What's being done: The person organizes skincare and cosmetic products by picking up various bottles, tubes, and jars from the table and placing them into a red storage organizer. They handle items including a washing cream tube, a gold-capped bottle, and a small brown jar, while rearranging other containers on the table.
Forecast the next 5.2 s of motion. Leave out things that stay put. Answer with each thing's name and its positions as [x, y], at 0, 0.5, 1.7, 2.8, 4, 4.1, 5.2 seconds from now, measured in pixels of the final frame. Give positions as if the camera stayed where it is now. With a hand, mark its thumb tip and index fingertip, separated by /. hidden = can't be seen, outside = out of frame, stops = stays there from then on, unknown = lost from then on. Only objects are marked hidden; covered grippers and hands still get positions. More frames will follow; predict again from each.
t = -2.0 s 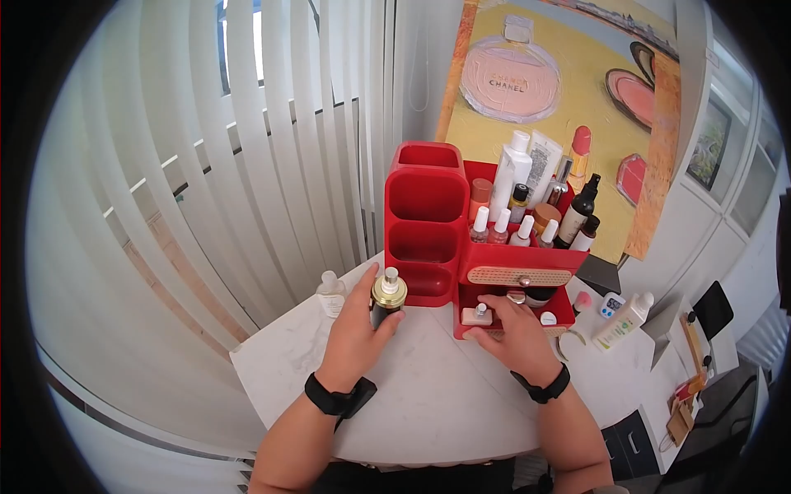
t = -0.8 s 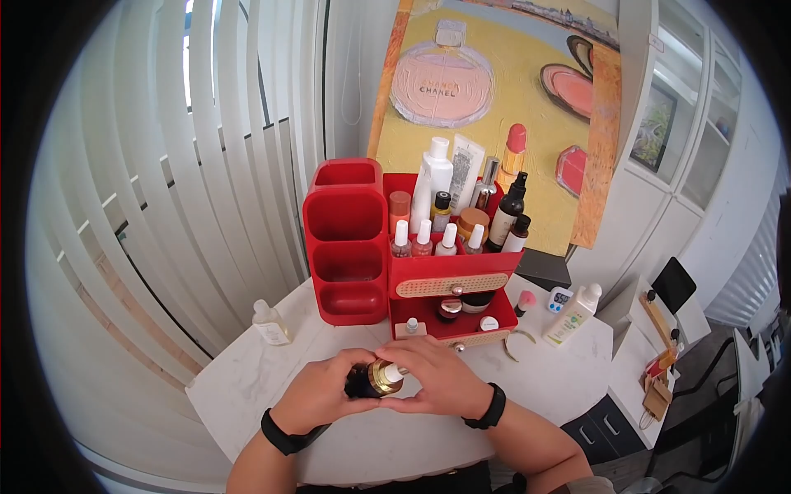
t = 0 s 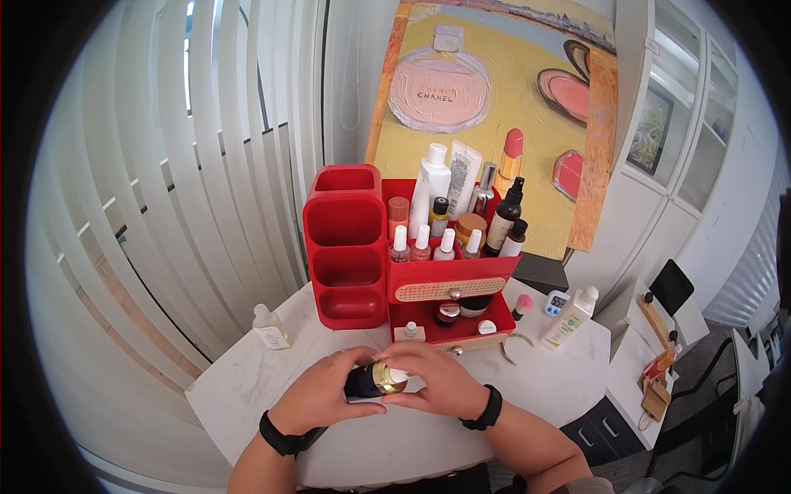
dark blue pump bottle with gold collar: [373, 380] [381, 377] [486, 365] [474, 386] stops
left hand: [385, 409]/[372, 358] [380, 406]/[367, 366] [346, 368]/[352, 366] [353, 373]/[360, 372] stops
right hand: [386, 402]/[383, 359] [388, 398]/[390, 346] [496, 387]/[511, 331] [485, 403]/[498, 338] [574, 315]/[587, 293] stops

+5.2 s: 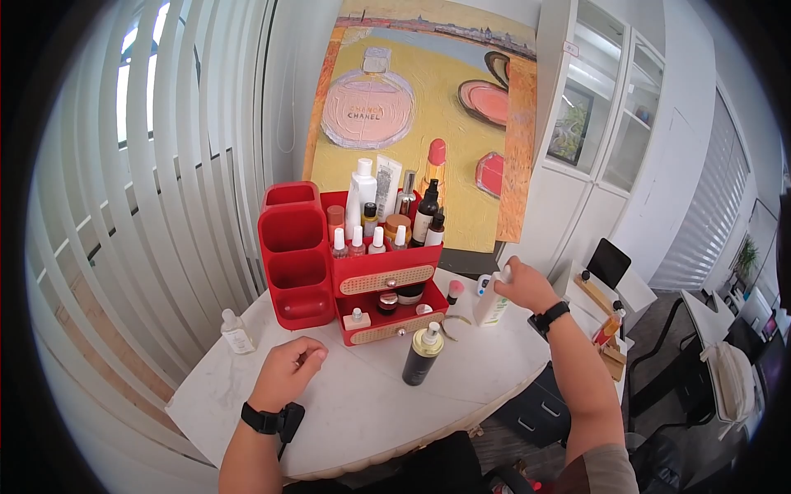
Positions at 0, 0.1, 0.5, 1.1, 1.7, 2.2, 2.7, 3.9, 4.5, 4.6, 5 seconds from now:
white bottle with green label: [492, 300] [492, 300] [493, 300] [516, 299] [513, 300] [505, 310] stops
dark spray bottle with cream label: [425, 212] [425, 212] [425, 212] [425, 212] [425, 212] [425, 212] [425, 212] [429, 190] [483, 254] [480, 268] [473, 288]
right hand: [497, 284]/[510, 270] [497, 283]/[511, 270] [496, 290]/[511, 270] [515, 287]/[531, 271] [511, 284]/[531, 270] [523, 246]/[533, 243] [463, 219]/[466, 200] [432, 181]/[452, 164] [479, 244]/[496, 224] [477, 259]/[495, 241] [473, 279]/[491, 262]

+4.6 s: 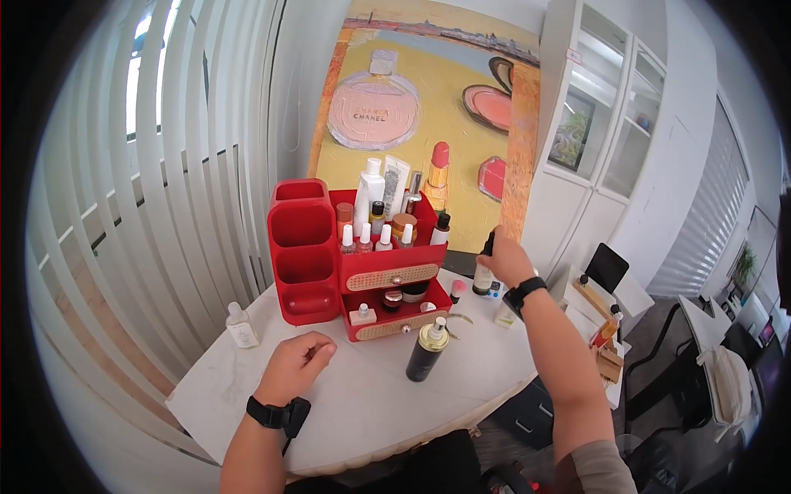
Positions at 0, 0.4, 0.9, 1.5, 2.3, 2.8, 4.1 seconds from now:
dark spray bottle with cream label: [486, 266] [478, 286] [478, 286] [469, 276] stops
small brown bottle with white label and black cap: [440, 231] [440, 231] [440, 231] [440, 232] [475, 231] [470, 305] [485, 306]
right hand: [481, 258]/[498, 241] [476, 278]/[494, 262] [476, 281]/[493, 264] [441, 224]/[447, 214] [481, 218]/[483, 204] [474, 295]/[476, 286] [481, 273]/[490, 254]

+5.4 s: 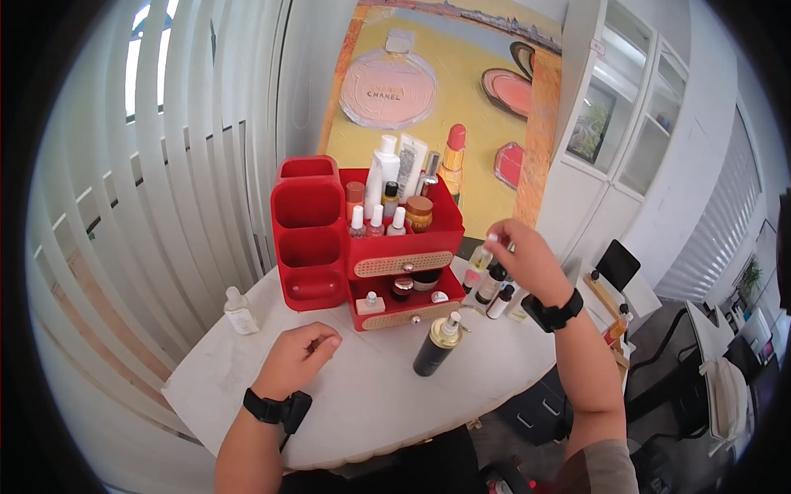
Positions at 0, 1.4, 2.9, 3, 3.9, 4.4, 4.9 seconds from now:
small clear bottle with white cap: [480, 258] [472, 314] stops
small amber jar with brown lid: [419, 212] [419, 212] [419, 209] [419, 208] [515, 319] [507, 335] [503, 335]
right hand: [488, 244]/[495, 236] [480, 302]/[487, 297] [412, 223]/[425, 203] [412, 224]/[425, 203] [510, 334]/[527, 302] [502, 349]/[519, 324] [518, 338]/[537, 311]

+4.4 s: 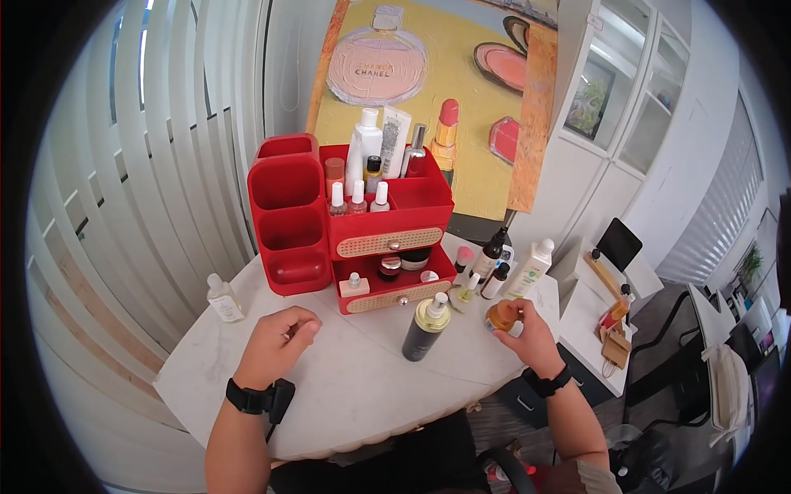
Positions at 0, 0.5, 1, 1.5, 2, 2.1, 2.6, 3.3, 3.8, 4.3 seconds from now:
white washing cream tube: [393, 141] [393, 141] [393, 141] [394, 143] [403, 114] [404, 96] [276, 217] [275, 290] [289, 295] [287, 297]
left hand: [314, 326]/[315, 327] [312, 328]/[314, 329] [313, 328]/[313, 328] [311, 329]/[313, 328] [310, 328]/[313, 328] [310, 328]/[312, 328] [272, 298]/[269, 284] [292, 310]/[264, 267] [286, 307]/[275, 279] [297, 313]/[283, 281]
right hand: [496, 332]/[514, 306] [513, 320]/[533, 292] [432, 156]/[438, 129] [399, 127]/[416, 129] [422, 82]/[431, 90] [429, 59]/[440, 70] [286, 166]/[305, 177] [271, 276]/[291, 282] [355, 223]/[359, 204] [426, 350]/[436, 307]

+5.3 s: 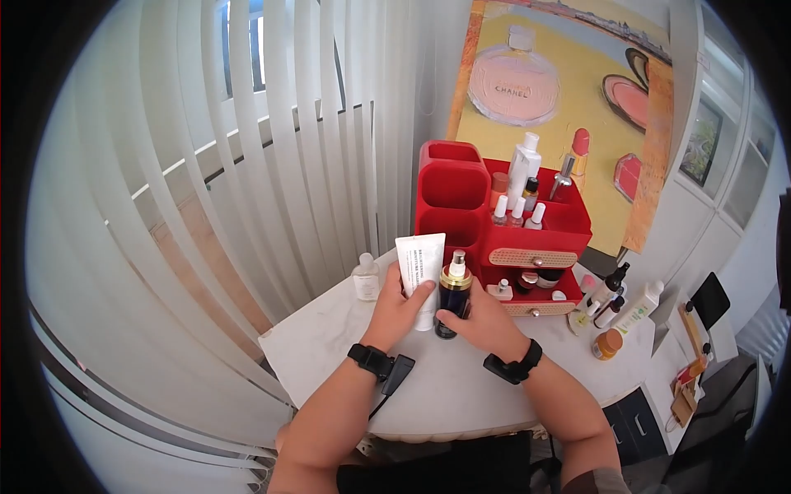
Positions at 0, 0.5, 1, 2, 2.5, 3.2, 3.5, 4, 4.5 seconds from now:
white washing cream tube: [421, 277] [427, 282] [424, 286] [430, 291] [425, 287] stops
right hand: [439, 317]/[460, 288] [445, 314]/[461, 270] [456, 301]/[469, 261] [459, 304]/[475, 260] [455, 307]/[471, 261] [453, 311]/[467, 268] [454, 314]/[478, 262] [558, 248]/[572, 209] [567, 161]/[566, 138]

